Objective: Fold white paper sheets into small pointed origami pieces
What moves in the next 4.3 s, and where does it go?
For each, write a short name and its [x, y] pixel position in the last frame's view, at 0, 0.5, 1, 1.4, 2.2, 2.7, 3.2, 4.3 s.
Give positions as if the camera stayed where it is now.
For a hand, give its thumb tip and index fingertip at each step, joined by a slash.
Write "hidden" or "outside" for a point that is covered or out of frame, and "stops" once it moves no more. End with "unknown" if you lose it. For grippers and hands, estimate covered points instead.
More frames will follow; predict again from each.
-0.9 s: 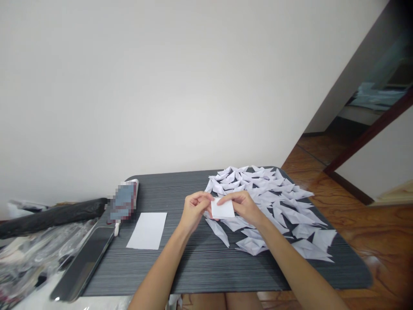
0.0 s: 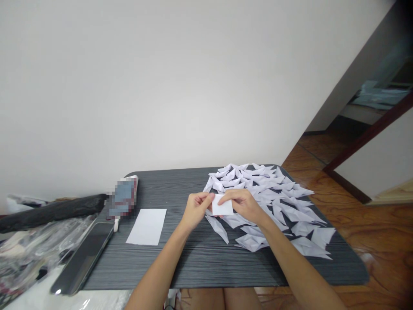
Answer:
left hand: [216, 195]/[219, 205] [216, 194]/[218, 207] [216, 196]/[217, 211] [220, 199]/[219, 214] [221, 203]/[220, 210] [211, 193]/[216, 192] [219, 205]/[223, 195] [216, 198]/[215, 197]
right hand: [227, 200]/[218, 207] [229, 200]/[217, 206] [231, 193]/[218, 195] [221, 198]/[223, 205] [223, 203]/[222, 208] [228, 191]/[228, 198] [226, 192]/[224, 199] [222, 192]/[226, 195]

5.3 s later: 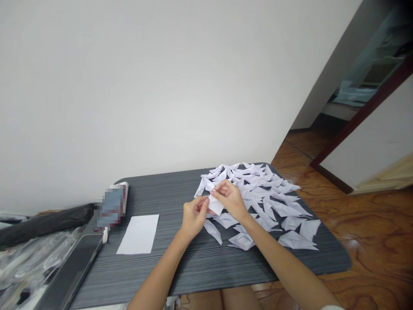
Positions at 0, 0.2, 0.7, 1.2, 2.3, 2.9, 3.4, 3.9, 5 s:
folded white paper: [216, 203] [215, 205] [213, 201] [214, 199] [214, 205] [212, 200] [211, 191] [205, 190] [207, 194]
left hand: [211, 201]/[212, 200] [210, 199]/[208, 191] [204, 197]/[209, 195] [206, 200]/[209, 206] [209, 203]/[213, 203] [204, 199]/[208, 201] [208, 202]/[211, 197] [198, 192]/[198, 190] [209, 202]/[211, 188]
right hand: [211, 192]/[217, 189] [211, 195]/[212, 186] [216, 198]/[214, 193] [211, 203]/[209, 201] [216, 198]/[209, 201] [218, 189]/[213, 192] [211, 192]/[211, 188] [211, 197]/[209, 189] [207, 200]/[209, 195]

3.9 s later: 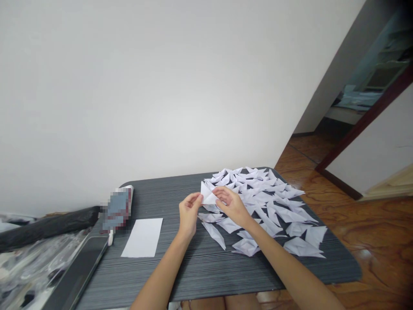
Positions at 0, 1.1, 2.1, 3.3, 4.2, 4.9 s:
folded white paper: [208, 194] [211, 198] [211, 198] [206, 206] [213, 209] [214, 208]
left hand: [202, 196]/[202, 194] [213, 206]/[214, 192] [204, 199]/[208, 190] [203, 207]/[207, 199] [205, 199]/[207, 202] [208, 202]/[210, 206]
right hand: [215, 201]/[213, 193] [211, 204]/[213, 199] [219, 197]/[216, 195] [213, 208]/[202, 203] [222, 202]/[210, 205] [216, 198]/[214, 201]

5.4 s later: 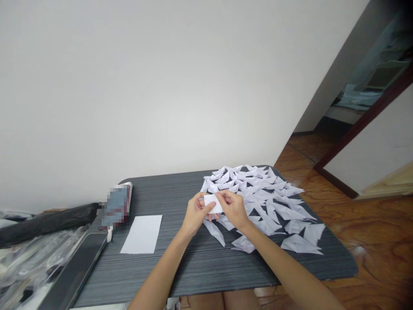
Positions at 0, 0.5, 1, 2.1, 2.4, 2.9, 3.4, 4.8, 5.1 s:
folded white paper: [213, 203] [215, 200] [215, 201] [212, 192] [212, 194] [214, 193] [215, 199] [209, 205] [211, 200]
left hand: [218, 202]/[212, 199] [220, 212]/[216, 189] [220, 212]/[221, 193] [210, 200]/[212, 192] [210, 201]/[213, 196] [213, 204]/[215, 197] [210, 202]/[212, 204] [210, 199]/[208, 184] [199, 198]/[202, 179]
right hand: [216, 196]/[215, 200] [220, 189]/[225, 199] [219, 191]/[223, 200] [217, 197]/[216, 196] [217, 202]/[213, 199] [219, 202]/[213, 202] [217, 201]/[221, 203] [215, 205]/[214, 197] [220, 202]/[218, 196]

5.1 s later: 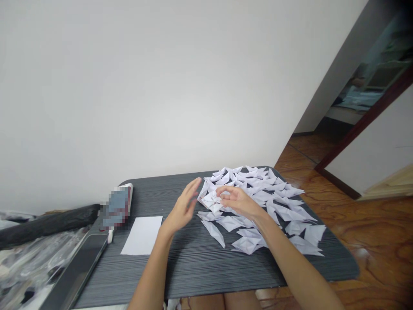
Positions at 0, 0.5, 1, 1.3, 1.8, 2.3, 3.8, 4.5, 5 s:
folded white paper: [210, 201] [212, 203] [214, 202] [214, 207] [214, 205] [213, 209] [214, 198] [210, 196] [213, 205]
left hand: [199, 199]/[202, 180] [211, 204]/[213, 207] [198, 193]/[205, 198] [212, 202]/[218, 212] [211, 203]/[217, 213] [207, 201]/[213, 211] [215, 210]/[217, 196] [213, 206]/[215, 194] [206, 198]/[209, 192]
right hand: [220, 203]/[218, 196] [213, 203]/[209, 202] [222, 199]/[216, 198] [220, 203]/[212, 204] [216, 202]/[211, 191] [216, 201]/[215, 205] [212, 206]/[208, 193] [212, 202]/[206, 195] [219, 199]/[207, 201]

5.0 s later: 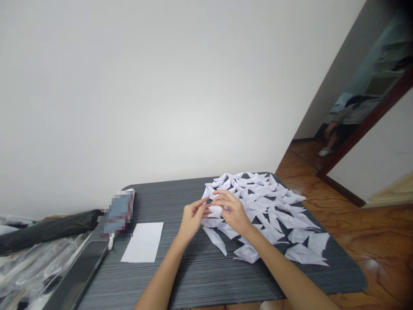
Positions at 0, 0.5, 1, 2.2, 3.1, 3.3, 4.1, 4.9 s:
folded white paper: [215, 211] [216, 208] [211, 207] [213, 212] [211, 214] [211, 214] [214, 203] [215, 200]
left hand: [208, 204]/[211, 198] [220, 212]/[220, 203] [218, 209]/[216, 207] [211, 213]/[215, 207] [209, 212]/[213, 207] [208, 212]/[211, 207] [207, 210]/[212, 206] [214, 214]/[218, 212]
right hand: [221, 206]/[209, 207] [223, 205]/[211, 202] [219, 205]/[208, 202] [215, 209]/[212, 207] [215, 210]/[209, 209] [214, 209]/[210, 209] [220, 204]/[215, 203] [222, 202]/[218, 203]

